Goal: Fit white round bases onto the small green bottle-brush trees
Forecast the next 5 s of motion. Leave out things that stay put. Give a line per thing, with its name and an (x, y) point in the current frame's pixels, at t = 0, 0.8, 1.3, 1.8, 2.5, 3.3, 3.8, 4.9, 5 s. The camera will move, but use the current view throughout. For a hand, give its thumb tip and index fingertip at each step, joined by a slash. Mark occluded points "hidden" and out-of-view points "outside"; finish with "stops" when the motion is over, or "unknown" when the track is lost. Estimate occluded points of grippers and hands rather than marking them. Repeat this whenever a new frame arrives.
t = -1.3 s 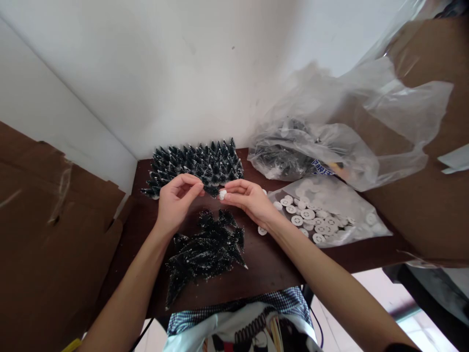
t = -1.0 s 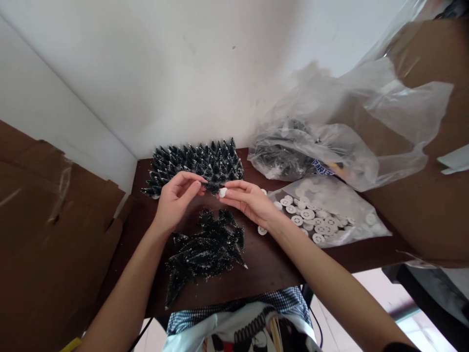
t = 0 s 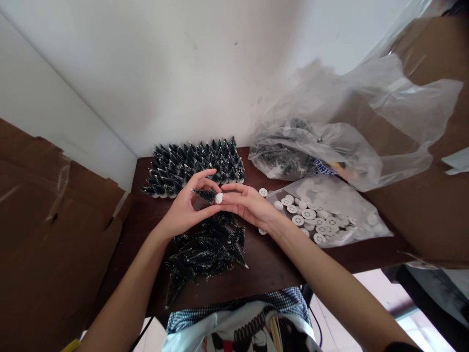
small green bottle-brush tree: (207, 196) (186, 187) (196, 196) (198, 197) (186, 193) (181, 188) (181, 186) (189, 183) (189, 183)
white round base: (218, 198) (197, 188) (201, 201) (200, 202) (197, 199) (192, 194) stops
left hand: (221, 205)/(218, 172) (200, 191)/(194, 164) (204, 203)/(207, 181) (204, 206)/(208, 181) (197, 192)/(196, 191) (190, 186)/(191, 183) (188, 184)/(190, 178) (175, 183)/(182, 165) (175, 182)/(182, 165)
right hand: (221, 197)/(223, 188) (223, 190)/(225, 186) (223, 192)/(223, 188) (222, 194)/(223, 190) (222, 193)/(223, 191) (222, 193)/(222, 192) (222, 194)/(222, 192) (240, 181)/(237, 180) (240, 182)/(237, 180)

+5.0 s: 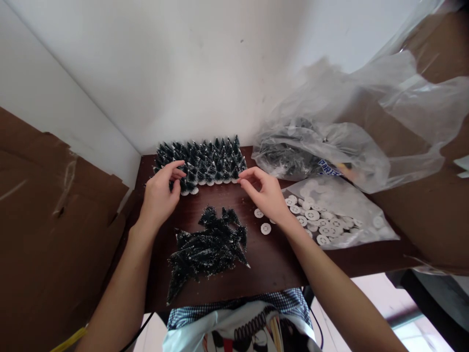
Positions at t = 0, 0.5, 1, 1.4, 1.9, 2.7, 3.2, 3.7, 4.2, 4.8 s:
white round base: (259, 212) (259, 212) (259, 212) (258, 212) (242, 206) (236, 210) stops
left hand: (178, 180)/(185, 163) (177, 182)/(189, 176) (201, 214)/(220, 208) (207, 217)/(220, 205) (218, 216)/(225, 207) (216, 207)/(221, 206) (216, 206)/(218, 206) (220, 219)/(224, 197) (213, 209)/(222, 195) (210, 206)/(220, 191)
right hand: (243, 181)/(239, 179) (247, 194)/(240, 194) (256, 220)/(243, 210) (258, 216)/(247, 209) (240, 208)/(234, 206) (233, 214)/(226, 211) (231, 214)/(223, 215) (231, 214)/(223, 214) (233, 213)/(225, 209) (233, 211)/(221, 209)

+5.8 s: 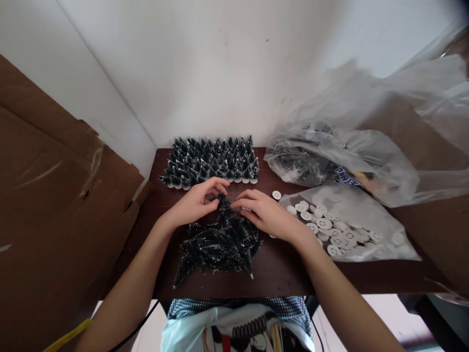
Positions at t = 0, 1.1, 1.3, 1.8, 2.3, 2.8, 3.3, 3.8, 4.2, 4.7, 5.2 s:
small green bottle-brush tree: (223, 200) (219, 193) (221, 192) (221, 188) (228, 188) (228, 191) stops
white round base: (245, 209) (245, 208) (245, 209) (250, 196) (244, 193) (240, 196) stops
left hand: (219, 201)/(231, 188) (218, 196)/(228, 183) (220, 196)/(227, 182) (220, 192)/(227, 177) (227, 193)/(230, 187) (228, 192)/(232, 189) (228, 194)/(233, 191) (228, 194)/(234, 191) (230, 195)/(234, 191) stops
right hand: (242, 210)/(229, 210) (243, 210)/(230, 205) (242, 211)/(228, 209) (248, 196)/(241, 189) (244, 188)/(244, 180) (241, 191)/(241, 186) (241, 191)/(241, 187) (241, 191)/(242, 190) stops

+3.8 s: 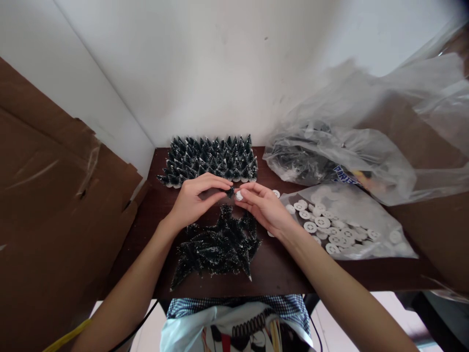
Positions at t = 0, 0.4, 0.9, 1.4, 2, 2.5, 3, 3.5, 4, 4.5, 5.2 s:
left hand: (227, 193)/(233, 190) (229, 194)/(233, 190) (229, 195)/(233, 191) (230, 195)/(233, 191) (229, 195)/(233, 192) (226, 191)/(229, 178) (225, 186)/(225, 178) (226, 187)/(223, 185) (225, 188)/(221, 186) (226, 188)/(221, 187) (229, 188)/(233, 181)

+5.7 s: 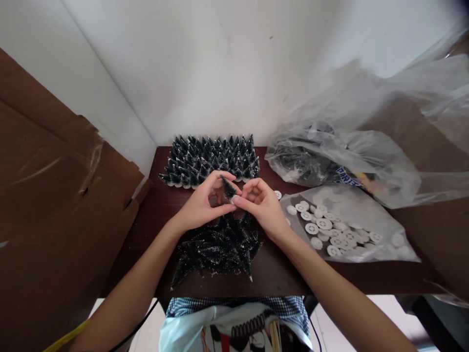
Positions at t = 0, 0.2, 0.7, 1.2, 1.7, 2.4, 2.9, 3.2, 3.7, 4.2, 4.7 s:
small green bottle-brush tree: (228, 189) (228, 190) (212, 181) (218, 190) (216, 192) (212, 193) (210, 190) (207, 184) (206, 181) stops
white round base: (233, 200) (233, 201) (216, 186) (220, 195) (217, 197) (218, 200) (217, 196) (214, 189) (213, 187) stops
left hand: (238, 206)/(235, 182) (238, 206)/(235, 183) (217, 190)/(220, 177) (219, 197)/(226, 189) (216, 200)/(224, 192) (220, 193)/(224, 185) (219, 190)/(218, 187) (216, 185)/(216, 182) (212, 181)/(213, 179) stops

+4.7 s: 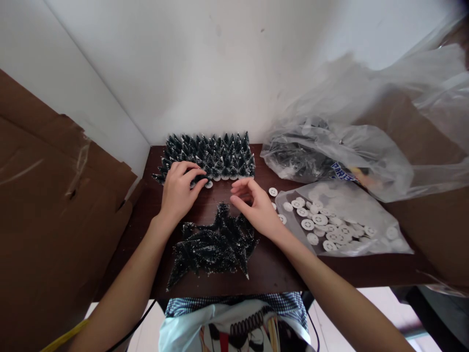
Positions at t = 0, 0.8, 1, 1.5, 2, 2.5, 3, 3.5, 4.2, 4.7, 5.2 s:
small green bottle-brush tree: (222, 210) (222, 210) (222, 210) (223, 208) (223, 208) (225, 205) (221, 195) (222, 192) stops
white round base: (273, 192) (273, 192) (273, 192) (272, 191) (262, 189) (250, 187) (238, 192) stops
left hand: (205, 177)/(207, 175) (207, 178)/(214, 174) (215, 188)/(226, 190) (225, 209)/(227, 202) (226, 213)/(230, 203) (227, 209)/(235, 193) (227, 199)/(225, 181) (229, 198)/(229, 190) (229, 199)/(230, 192) (230, 200)/(232, 192) (230, 200)/(232, 186)
right hand: (232, 197)/(233, 189) (266, 186)/(261, 178) (267, 189)/(264, 178) (272, 190)/(268, 182) (260, 187)/(258, 181) (250, 188)/(248, 183) (238, 194)/(240, 185) (236, 189)/(235, 185) (237, 188)/(237, 187) stops

